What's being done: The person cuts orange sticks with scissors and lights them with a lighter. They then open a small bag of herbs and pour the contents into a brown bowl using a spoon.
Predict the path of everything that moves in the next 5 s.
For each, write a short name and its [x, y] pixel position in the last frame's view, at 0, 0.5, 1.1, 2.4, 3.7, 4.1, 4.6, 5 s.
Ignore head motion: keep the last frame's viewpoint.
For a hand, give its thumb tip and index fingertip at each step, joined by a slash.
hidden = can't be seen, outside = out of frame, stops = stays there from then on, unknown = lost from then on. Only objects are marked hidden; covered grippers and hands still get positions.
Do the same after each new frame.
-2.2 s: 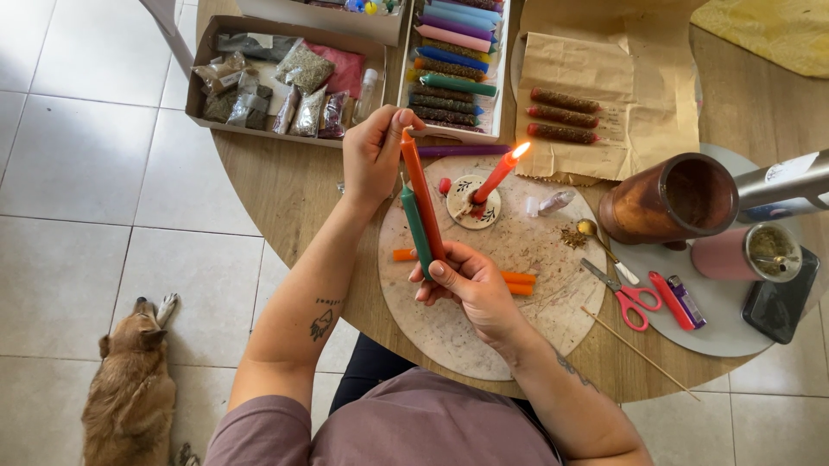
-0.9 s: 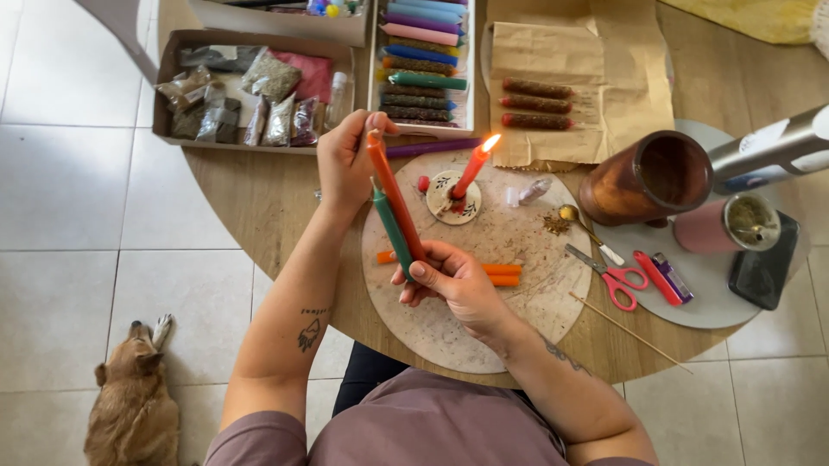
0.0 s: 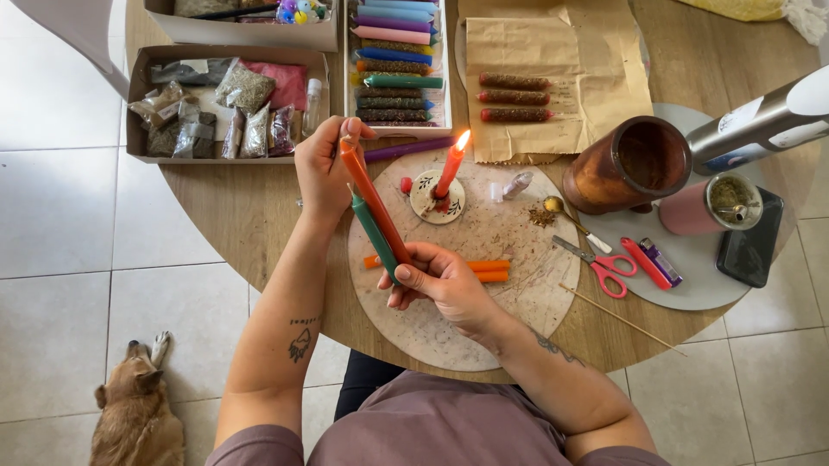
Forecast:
long red-orange candle: [373, 202] [373, 204] [368, 209] [365, 217] [393, 239] [393, 237] [405, 240] [404, 249]
short green candle: [374, 237] [374, 239] [371, 239] [368, 246] [390, 258] [387, 261] [400, 263] [399, 270]
black smartphone: [751, 239] [751, 239] [751, 239] [751, 239] [751, 239] [748, 214] outside outside
left hand: [353, 120]/[372, 138] [355, 119]/[375, 137] [359, 117]/[374, 139] [354, 123]/[369, 143] [400, 245]/[398, 220] [406, 254]/[397, 231] [415, 256]/[404, 231] [414, 261]/[401, 238]
right hand: [394, 267]/[383, 258] [394, 269]/[383, 259] [394, 275]/[382, 266] [390, 280]/[380, 273] [776, 264]/[828, 264] [709, 243]/[766, 242] [795, 267]/outside [822, 288]/outside

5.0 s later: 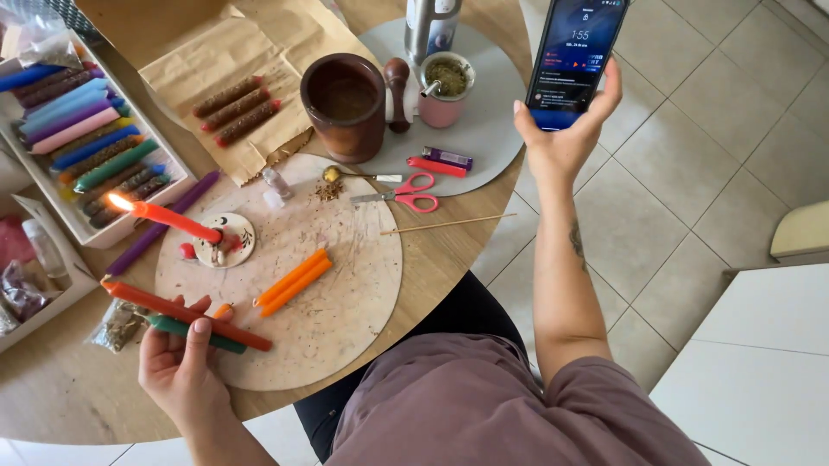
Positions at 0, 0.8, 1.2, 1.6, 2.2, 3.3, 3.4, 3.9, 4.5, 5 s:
long red-orange candle: [187, 315] [193, 317] [194, 318] [193, 319] [210, 328] [161, 273] [175, 267] [68, 315] [111, 325] [207, 309]
short green candle: [197, 334] [203, 337] [203, 338] [203, 339] [193, 337] [171, 299] [172, 289] [117, 324] [170, 362] [226, 323]
black smartphone: [576, 54] [566, 69] [563, 69] [553, 72] [542, 86] [336, 221] [406, 188] [525, 78] [461, 124] [461, 124]
left hand: [202, 318]/[181, 305] [208, 321]/[187, 306] [207, 322]/[189, 305] [208, 322]/[188, 306] [217, 325]/[185, 312] [204, 302]/[133, 280] [206, 305]/[143, 274] [144, 344]/[95, 316] [179, 375]/[124, 336] [261, 348]/[179, 318]
right hand: [519, 106]/[607, 65] [571, 102]/[577, 81] [578, 107]/[574, 81] [583, 105]/[560, 84] [541, 134]/[554, 77] [353, 294]/[345, 204] [395, 270]/[418, 168] [507, 103]/[543, 72] [364, 205]/[365, 200] [208, 350]/[202, 345]

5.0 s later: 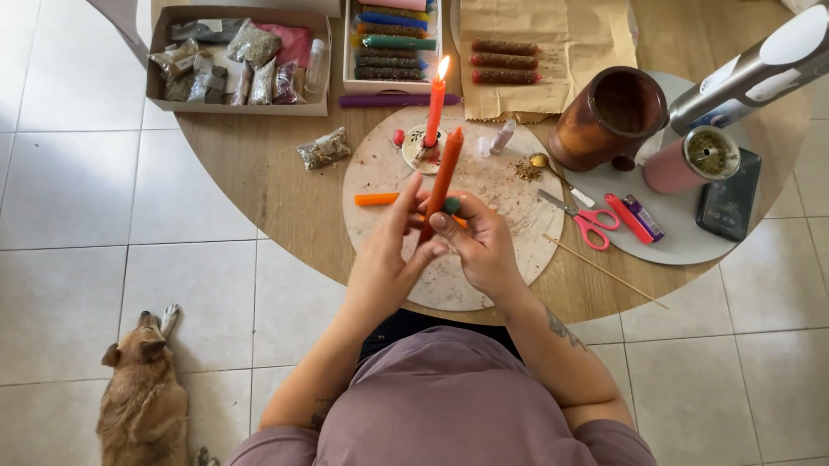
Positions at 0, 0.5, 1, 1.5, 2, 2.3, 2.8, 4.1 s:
long red-orange candle: [442, 185] [439, 208] [447, 236] [441, 216] [474, 230] [462, 220] [419, 232] [225, 82]
short green candle: [451, 205] [467, 234] [494, 257] [501, 238] [511, 239] [500, 235] [501, 239] [226, 64]
left hand: [445, 242]/[414, 176] [435, 197]/[419, 171] [400, 183]/[417, 183] [383, 165]/[402, 169] [283, 143]/[298, 169] [398, 204]/[392, 168] [442, 233]/[452, 204] [238, 73]/[228, 53]
right hand: [427, 214]/[420, 207] [456, 231]/[463, 212] [446, 267]/[477, 246] [458, 260]/[473, 237] [499, 244]/[486, 262] [487, 239]/[470, 249] [494, 238]/[485, 228] [537, 255]/[539, 248]

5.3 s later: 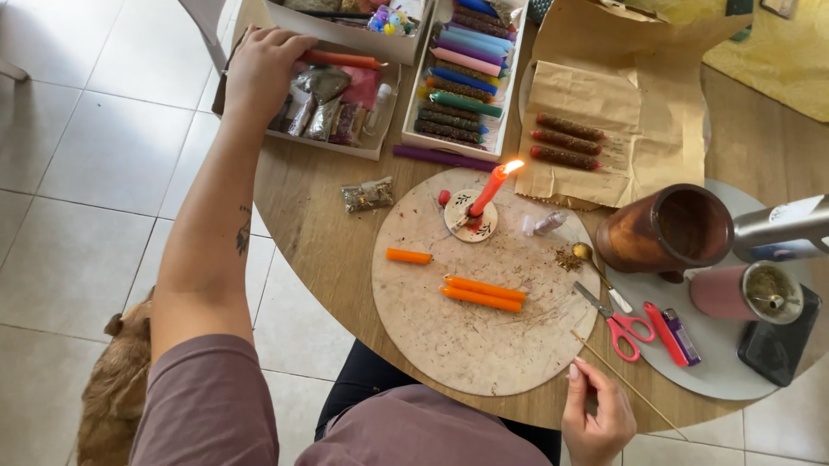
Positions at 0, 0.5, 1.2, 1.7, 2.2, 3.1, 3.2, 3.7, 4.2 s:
orange candle: [482, 299] [482, 299] [491, 307] [504, 309] [495, 305] stops
small labelled bag of dark herbs: [269, 110] [269, 110] [269, 110] [269, 110] [269, 110] [269, 110] [269, 110] [264, 102] [403, 235]
left hand: [303, 60]/[316, 42] [366, 180]/[370, 165] [463, 305]/[463, 282] [447, 312]/[445, 306] [429, 300]/[428, 281] [246, 108]/[239, 106] [258, 112]/[246, 113] [269, 123]/[253, 103] [381, 221]/[380, 236]
right hand: [578, 368]/[581, 365] [567, 357]/[577, 348] [516, 323]/[528, 296] [525, 332]/[528, 320] [530, 328]/[538, 311] [522, 306]/[524, 297] [523, 304]/[525, 297] [525, 310]/[529, 302] [533, 315]/[533, 308]

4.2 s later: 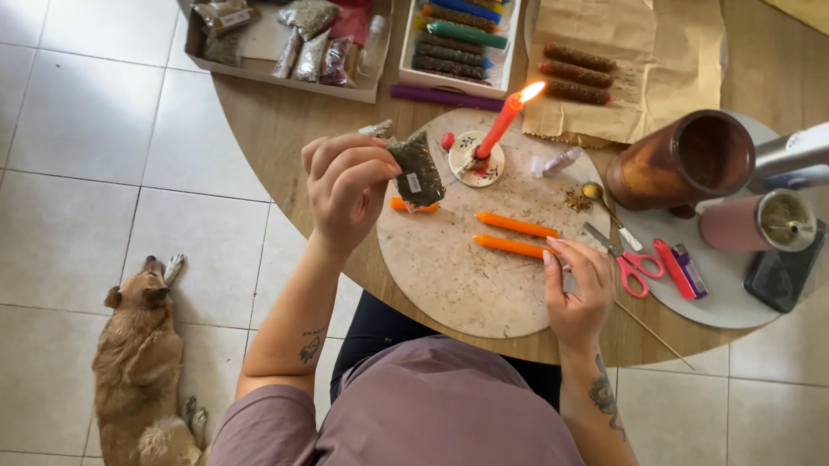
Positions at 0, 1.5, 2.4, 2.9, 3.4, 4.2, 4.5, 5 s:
small labelled bag of dark herbs: [416, 171] [448, 221] stops
brown wooden mortar bowl: [683, 160] [648, 211] [610, 273] [537, 295] [558, 286] [567, 296] [534, 315] [530, 315]
left hand: [393, 155]/[392, 172] [459, 231]/[450, 200] [439, 343]/[467, 208] [419, 323]/[451, 228] [422, 282]/[440, 230] [445, 280]/[465, 230] [479, 287]/[496, 248] [371, 139]/[378, 150]
right hand: [550, 252]/[551, 245] [662, 249]/[665, 262] [536, 325]/[695, 277] [493, 345]/[622, 273] [472, 349]/[588, 271] [475, 346]/[582, 260] [480, 356]/[584, 273] [494, 353]/[579, 278]

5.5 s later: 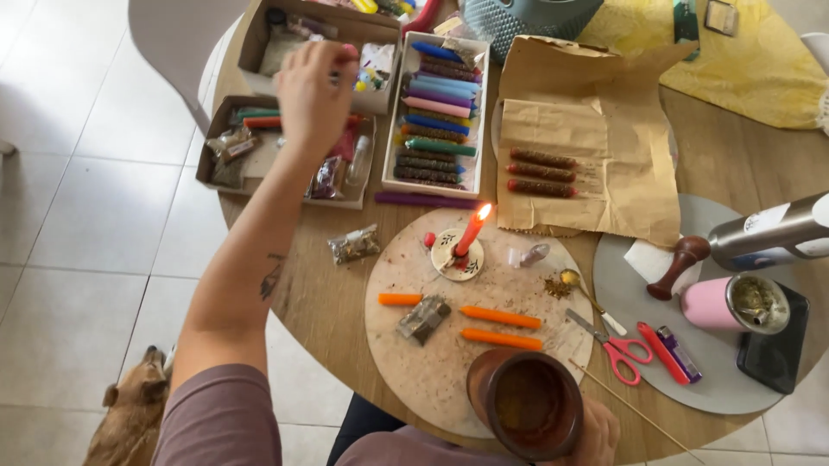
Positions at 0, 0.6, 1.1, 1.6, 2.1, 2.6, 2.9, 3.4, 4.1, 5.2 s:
small clear bag of herbs: hidden [466, 27] [402, 64] [444, 442] [400, 384] [374, 362] [412, 389] [415, 380] [421, 366] [417, 362]
small gold spoon with white handle: [593, 302] [593, 302] [593, 302] [593, 302] [593, 302] [563, 353] [535, 399] [540, 433] [540, 415] [551, 404]
left hand: [351, 66]/[351, 63] [472, 38]/[485, 41] [392, 67]/[347, 37] [429, 436]/[410, 389] [412, 381]/[409, 371] [387, 367]/[367, 341] [413, 387]/[411, 374] [418, 386]/[418, 367] [422, 370]/[421, 359] [439, 359]/[423, 369]
right hand: [548, 438]/[570, 396] [569, 416]/[573, 398] outside/[594, 403] outside/[473, 440] [618, 332]/[621, 330] [627, 318]/[633, 319] [567, 415]/[557, 401] [586, 438]/[556, 425] [566, 424]/[555, 413] [503, 430]/[564, 409]

